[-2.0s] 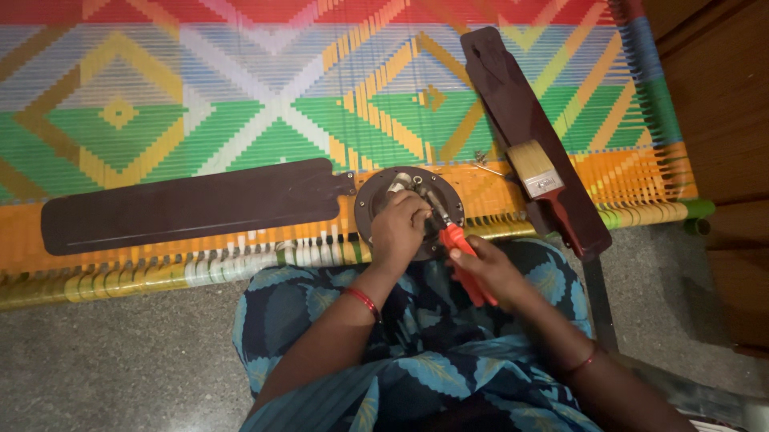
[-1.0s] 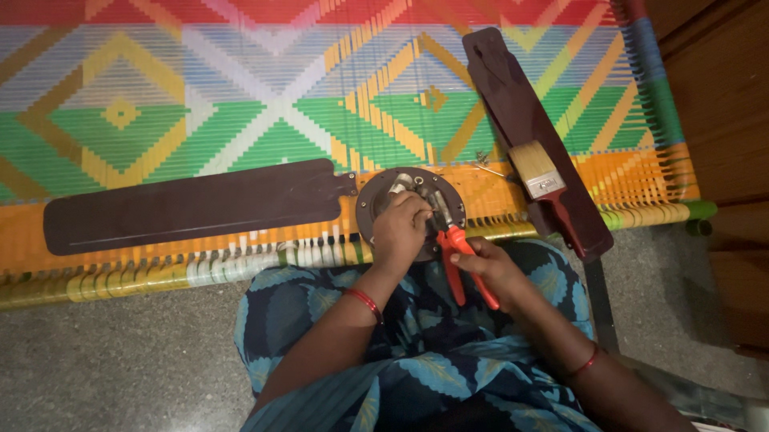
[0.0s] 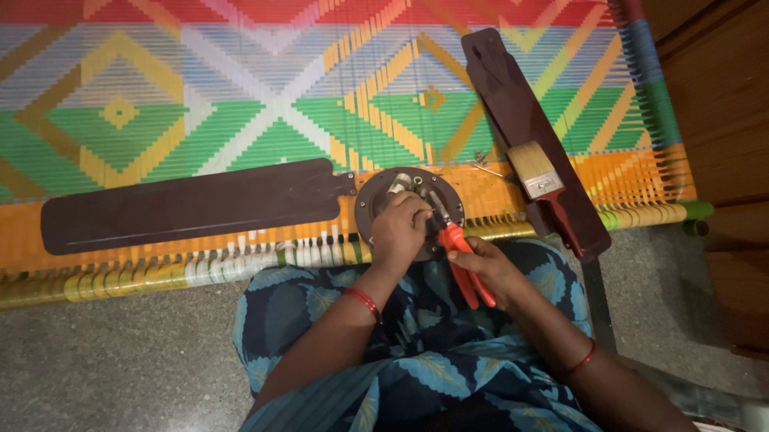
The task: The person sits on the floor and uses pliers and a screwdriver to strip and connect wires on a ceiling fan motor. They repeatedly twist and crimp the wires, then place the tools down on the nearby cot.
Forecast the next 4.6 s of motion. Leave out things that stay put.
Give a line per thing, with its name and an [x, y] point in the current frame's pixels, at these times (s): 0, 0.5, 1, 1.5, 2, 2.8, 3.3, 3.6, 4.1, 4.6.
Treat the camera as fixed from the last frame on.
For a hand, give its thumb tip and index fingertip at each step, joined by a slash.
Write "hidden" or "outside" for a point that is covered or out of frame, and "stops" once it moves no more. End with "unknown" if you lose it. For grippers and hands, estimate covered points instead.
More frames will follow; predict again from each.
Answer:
right hand: [452, 254]/[448, 253] [451, 254]/[448, 254] [448, 256]/[448, 249] [450, 252]/[449, 247] [455, 249]/[444, 242] [453, 249]/[446, 247] [449, 255]/[453, 244] [454, 250]/[447, 244] [449, 255]/[448, 246] [449, 255]/[461, 237]

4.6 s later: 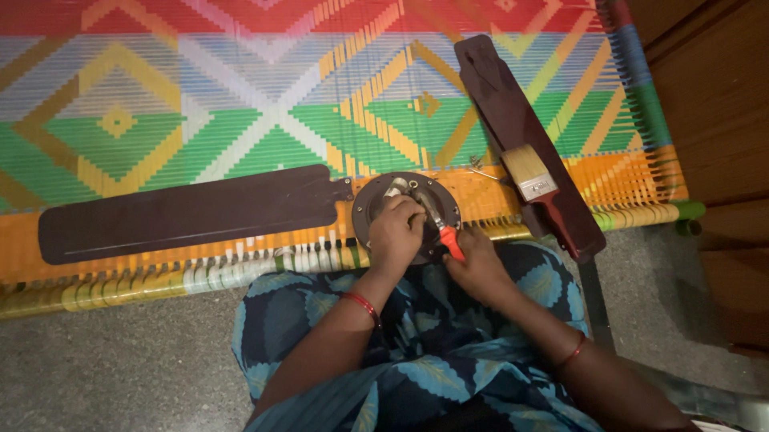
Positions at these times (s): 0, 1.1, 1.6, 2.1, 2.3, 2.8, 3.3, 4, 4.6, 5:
right hand: [446, 258]/[457, 240] [451, 248]/[441, 244] [450, 248]/[440, 247] [449, 248]/[440, 244] [447, 251]/[444, 246] [448, 250]/[442, 245] [450, 255]/[463, 237] [456, 252]/[446, 245] [442, 257]/[442, 254] [441, 257]/[441, 254]

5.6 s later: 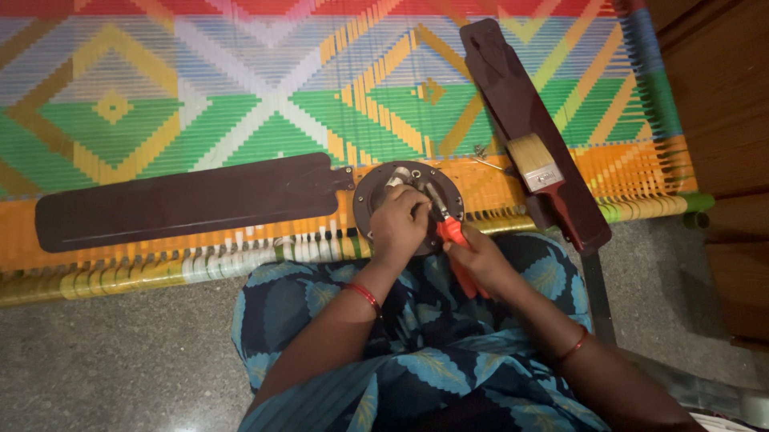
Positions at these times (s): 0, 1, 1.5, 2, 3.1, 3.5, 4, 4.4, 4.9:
right hand: [447, 247]/[447, 241] [451, 237]/[444, 242] [453, 237]/[446, 246] [442, 250]/[456, 234] [444, 251]/[457, 234] [453, 242]/[447, 240] [464, 241]/[449, 240] [455, 243]/[450, 244] [454, 241]/[447, 243]

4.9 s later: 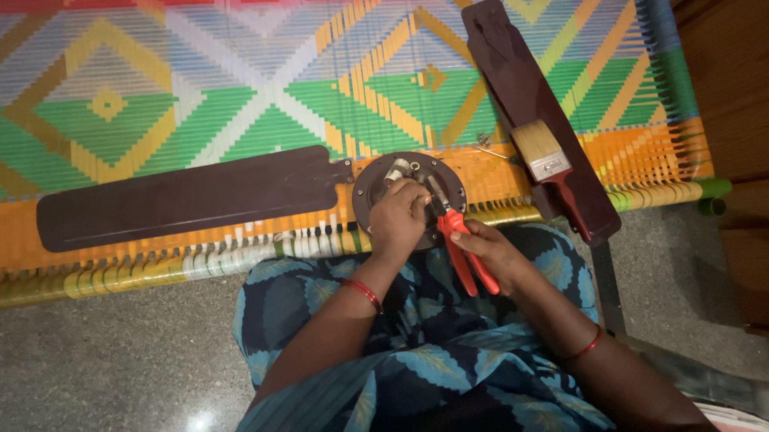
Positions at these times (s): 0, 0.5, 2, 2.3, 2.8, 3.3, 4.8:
red-handled pliers: [453, 228] [454, 228] [452, 232] [465, 229] [456, 230] [455, 229] [500, 202]
right hand: [455, 234]/[448, 236] [453, 234]/[449, 236] [452, 235]/[453, 237] [475, 227]/[457, 231] [459, 238]/[448, 233] [458, 236]/[448, 233] [492, 206]/[501, 214]

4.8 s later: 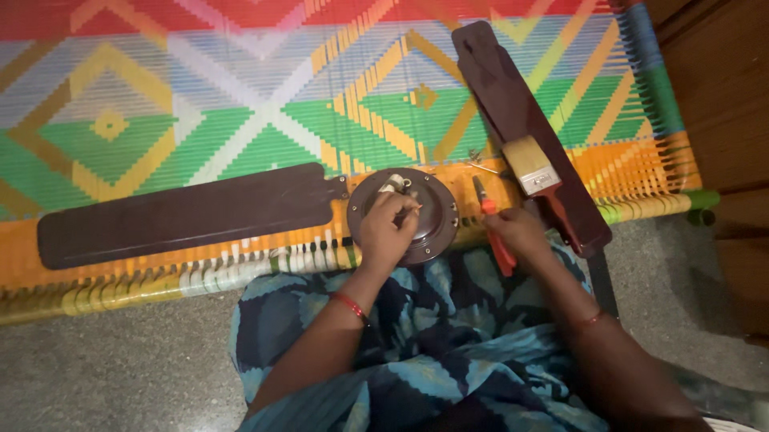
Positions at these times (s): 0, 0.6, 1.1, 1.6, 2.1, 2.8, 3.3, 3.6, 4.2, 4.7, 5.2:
red-handled pliers: [490, 212] [482, 193] [490, 192] [479, 182] stops
left hand: [415, 210]/[415, 204] [413, 211]/[413, 206] [408, 205]/[409, 204] [408, 204]/[406, 203] [406, 199]/[403, 199] [402, 199]/[402, 198] [399, 200]/[400, 199] [399, 201]/[400, 200] stops
right hand: [485, 217]/[494, 224] [482, 207]/[490, 204] [486, 205]/[499, 206] [421, 200]/[420, 199] [417, 202]/[417, 203] [412, 204]/[411, 205] [418, 195]/[420, 190] [412, 206]/[412, 206] [411, 208]/[411, 207] [414, 207]/[416, 197] [411, 207]/[414, 199]

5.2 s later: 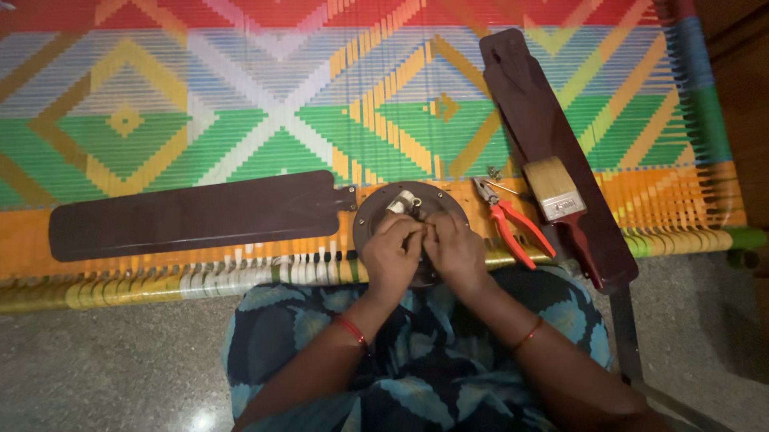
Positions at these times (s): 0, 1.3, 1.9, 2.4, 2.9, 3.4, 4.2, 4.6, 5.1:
right hand: [427, 227]/[431, 220] [432, 230]/[430, 230] [434, 230]/[432, 229] [429, 238]/[425, 222] [442, 226]/[441, 219] [428, 231]/[430, 225] [427, 239]/[423, 219] [445, 226]/[447, 213] [429, 231]/[427, 218]

